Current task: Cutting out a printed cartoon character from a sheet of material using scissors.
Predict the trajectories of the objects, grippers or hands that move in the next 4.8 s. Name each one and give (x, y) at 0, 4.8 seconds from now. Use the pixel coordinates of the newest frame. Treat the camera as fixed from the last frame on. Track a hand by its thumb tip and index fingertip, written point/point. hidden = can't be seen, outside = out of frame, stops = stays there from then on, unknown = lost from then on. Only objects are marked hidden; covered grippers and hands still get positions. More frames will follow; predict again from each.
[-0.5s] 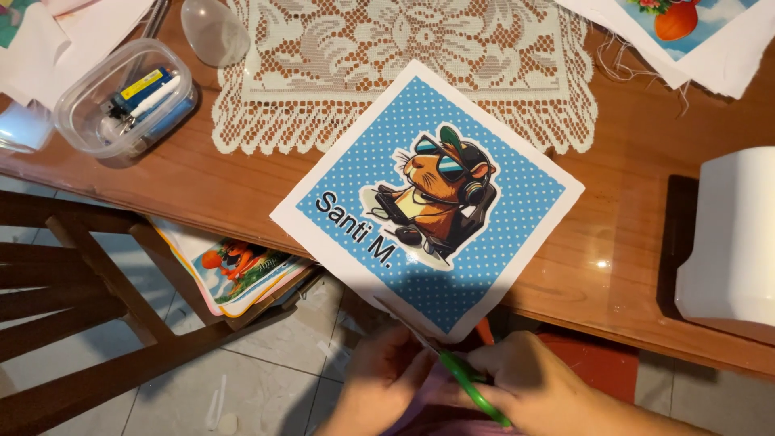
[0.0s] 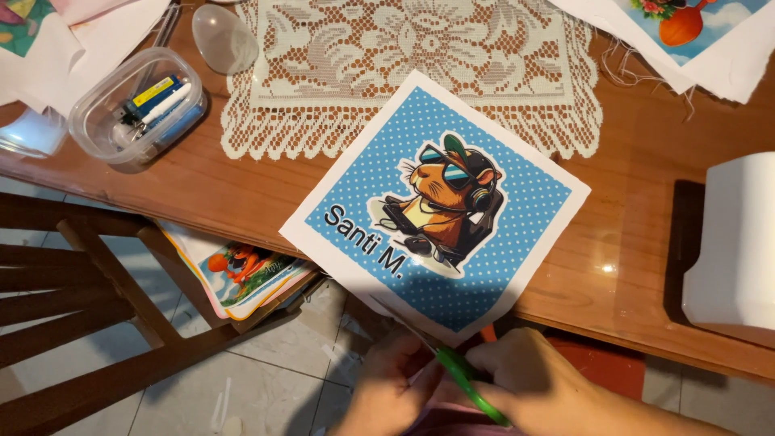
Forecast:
green-handled scissors: (436, 349) (349, 308)
right hand: (446, 388)/(500, 399) (362, 334)/(414, 334)

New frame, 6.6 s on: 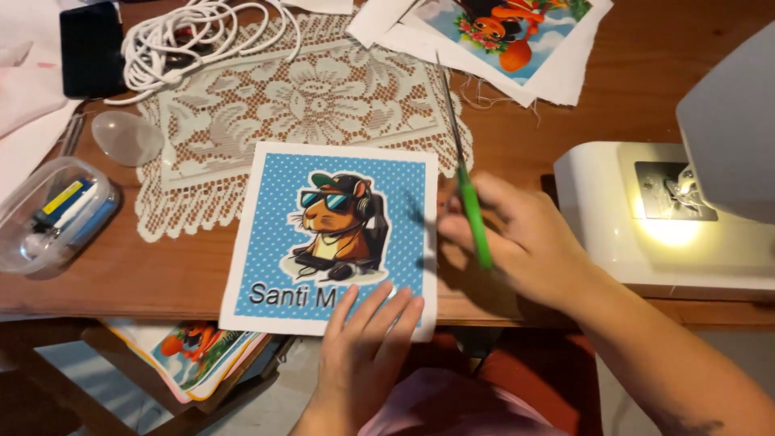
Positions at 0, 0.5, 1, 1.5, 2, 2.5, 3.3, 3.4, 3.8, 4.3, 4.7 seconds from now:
blue polka-dot fabric square with capybara print: (333, 240) (341, 267) (349, 279) (347, 281) (347, 290) (350, 295) (354, 303) (354, 303) (354, 304) (354, 305) (343, 304)
green-handled scissors: (464, 182) (437, 319) (425, 330) (428, 335) (436, 336) (435, 341) (444, 346) (446, 346) (440, 339) (434, 336) (395, 271)
left hand: (403, 328)/(420, 305) (372, 337)/(381, 329) (382, 354)/(390, 346) (379, 350)/(383, 357) (373, 347)/(369, 363) (383, 358)/(389, 352) (382, 369)/(390, 357) (380, 369)/(389, 355) (387, 367)/(390, 359) (377, 366)/(389, 364) (404, 389)/(415, 357)
right hand: (440, 225)/(453, 224) (467, 344)/(490, 323) (444, 375)/(476, 329) (448, 371)/(489, 337) (449, 362)/(490, 335) (450, 383)/(492, 336) (473, 353)/(511, 332) (483, 340)/(515, 330) (469, 350)/(506, 326) (473, 336)/(493, 325) (411, 308)/(430, 271)

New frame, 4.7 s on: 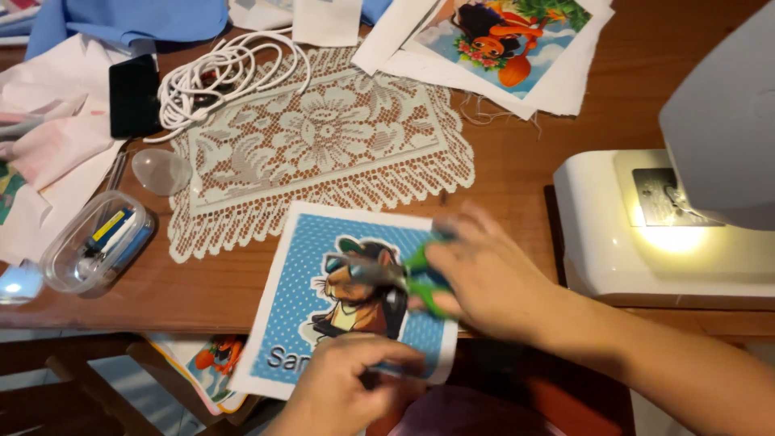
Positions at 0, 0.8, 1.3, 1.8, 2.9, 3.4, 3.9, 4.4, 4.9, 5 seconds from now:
blue polka-dot fabric square with capybara print: (351, 305) (346, 235) (354, 235) (364, 263) (368, 280) (371, 287) (373, 292) (374, 296) (375, 296) (371, 285)
green-handled scissors: (402, 275) (628, 301) (476, 362) (423, 329) (439, 337) (440, 340) (445, 342) (443, 346) (492, 396) (500, 404)
left hand: (409, 387)/(420, 356) (365, 375)/(368, 296) (362, 334)/(368, 325) (372, 338)/(381, 332) (386, 353)/(375, 357) (392, 357)/(385, 354) (396, 355)/(385, 371) (401, 364)/(389, 372) (389, 362)/(401, 344) (376, 325)/(397, 296)
right hand: (417, 310)/(436, 274) (592, 356)/(582, 325) (498, 403)/(533, 357) (444, 377)/(470, 330) (450, 359)/(502, 327) (471, 350)/(502, 330) (484, 343)/(508, 330) (486, 346)/(511, 327) (500, 393)/(526, 381) (498, 392)/(539, 388)

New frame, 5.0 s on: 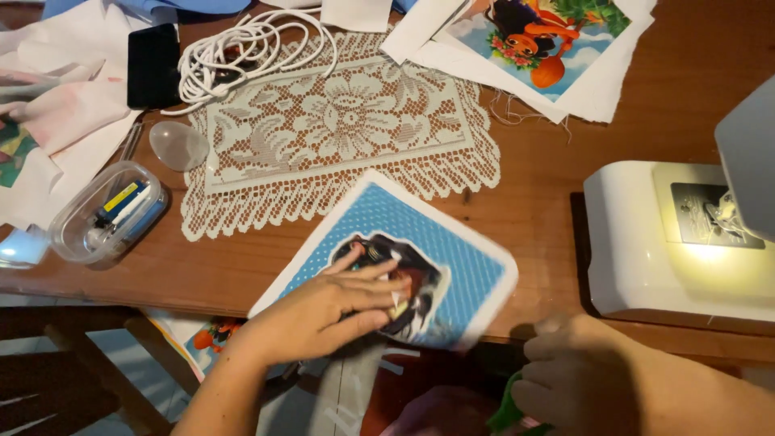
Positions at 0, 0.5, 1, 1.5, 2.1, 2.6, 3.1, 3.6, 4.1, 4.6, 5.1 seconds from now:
blue polka-dot fabric square with capybara print: (381, 279) (366, 235) (365, 238) (374, 256) (381, 266) (380, 277) (380, 288) (381, 293) (382, 297) (389, 299) (395, 242)
green-handled scissors: (506, 409) (529, 397) (496, 318) (438, 323) (432, 335) (445, 340) (451, 336) (457, 339) (454, 344) (487, 392) (513, 391)
left hand: (386, 320)/(408, 292) (345, 395)/(344, 376) (348, 330)/(369, 316) (380, 327)/(388, 321) (395, 349)/(403, 337) (399, 358)/(403, 355) (388, 344)/(384, 350) (398, 354)/(383, 365) (410, 366)/(401, 369) (391, 363)/(412, 345) (372, 308)/(372, 247)
right hand: (505, 397)/(548, 397) (531, 405)/(570, 395) (497, 380)/(544, 335) (450, 358)/(489, 320) (440, 367)/(484, 328) (459, 342)/(500, 331) (484, 328)/(510, 331) (492, 335)/(518, 329) (488, 356)/(516, 330) (489, 403)/(523, 408) (511, 385)/(543, 395)

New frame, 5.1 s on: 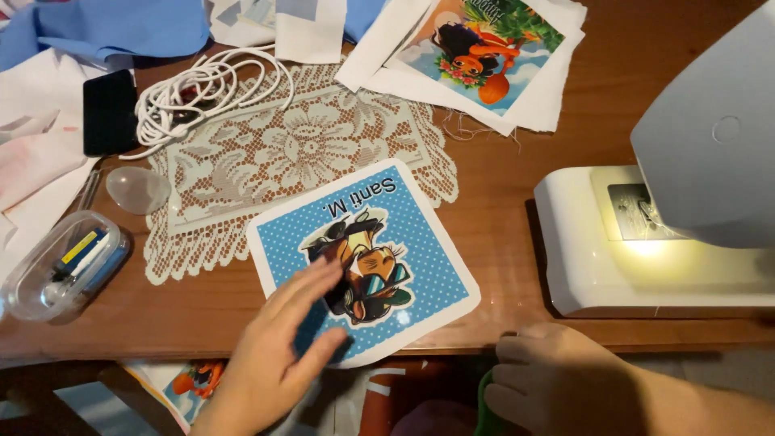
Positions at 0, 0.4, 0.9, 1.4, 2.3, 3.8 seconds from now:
blue polka-dot fabric square with capybara print: (362, 263) (355, 264) (363, 266) (369, 284) (364, 293) (366, 319)
green-handled scissors: (487, 400) (434, 340) (420, 338) (411, 349) (420, 354) (433, 358)
left hand: (340, 333)/(337, 272) (298, 362)/(318, 328) (348, 350)/(354, 344) (357, 359)/(365, 353) (362, 366)/(364, 364) (374, 378)/(370, 376)
right hand: (484, 394)/(516, 400) (436, 388)/(458, 329) (430, 379)/(470, 332) (421, 392)/(462, 342) (440, 360)/(463, 346) (459, 359)/(495, 339)

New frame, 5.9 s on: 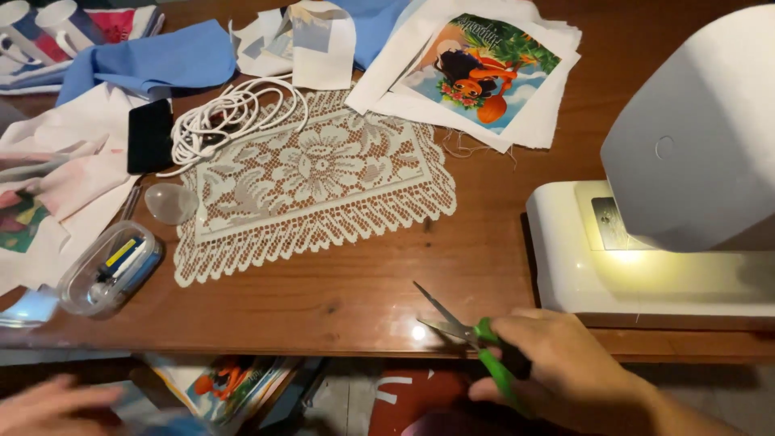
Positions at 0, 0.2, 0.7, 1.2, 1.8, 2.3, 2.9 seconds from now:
blue polka-dot fabric square with capybara print: (151, 414) (105, 395) (312, 265) (377, 283) (400, 277) (410, 273) (410, 273)
green-handled scissors: (470, 335) (449, 321) (533, 346) (539, 342) (464, 354) (414, 408) (237, 244)
left hand: (115, 434)/(134, 427) (28, 342)/(33, 344) (384, 273)/(371, 267) (441, 294)/(439, 250) (371, 260)/(378, 223) (437, 406)/(450, 399) (243, 253)/(230, 233)
right hand: (469, 398)/(496, 359) (447, 386)/(473, 343) (533, 422)/(517, 376) (528, 401)/(496, 349) (466, 399)/(466, 330) (450, 425)/(459, 421) outside

